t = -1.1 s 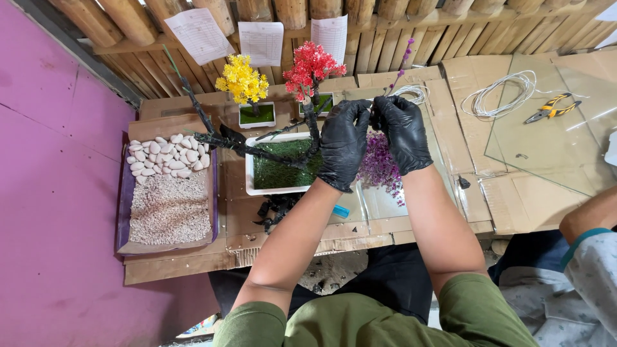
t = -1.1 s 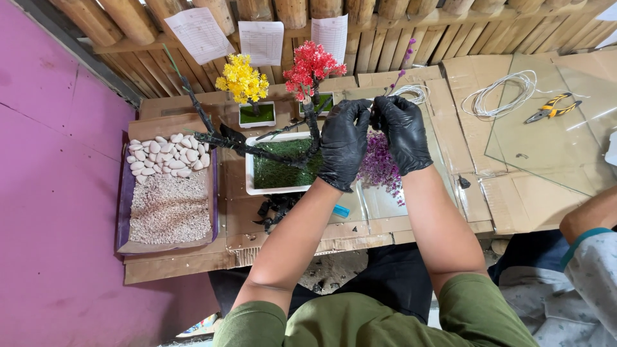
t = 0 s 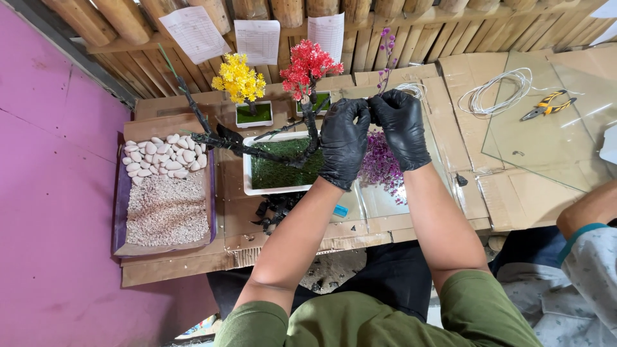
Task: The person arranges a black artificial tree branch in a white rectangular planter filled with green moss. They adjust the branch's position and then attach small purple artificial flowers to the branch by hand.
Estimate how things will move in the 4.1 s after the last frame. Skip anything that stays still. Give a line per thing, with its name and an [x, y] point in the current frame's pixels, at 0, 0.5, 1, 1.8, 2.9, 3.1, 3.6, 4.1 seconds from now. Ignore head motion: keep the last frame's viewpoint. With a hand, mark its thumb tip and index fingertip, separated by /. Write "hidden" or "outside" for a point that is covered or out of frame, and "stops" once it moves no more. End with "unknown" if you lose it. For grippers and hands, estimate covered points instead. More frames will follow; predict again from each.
bunch of purple artificial flowers: [381, 163] [381, 163] [381, 163] [381, 163] [393, 154] [394, 154] [392, 152] [398, 157]
left hand: [370, 109]/[369, 105] [363, 108]/[364, 103] [363, 109]/[363, 93] [366, 111]/[356, 81] [388, 163]/[388, 152] [385, 158]/[386, 151] [386, 154]/[385, 150] [376, 145]/[378, 135]
right hand: [368, 98]/[372, 107] [367, 99]/[369, 100] [369, 98]/[371, 100] [373, 102]/[375, 99] [402, 147]/[410, 141] [410, 146]/[418, 134] [399, 146]/[395, 149] [425, 152]/[423, 148]

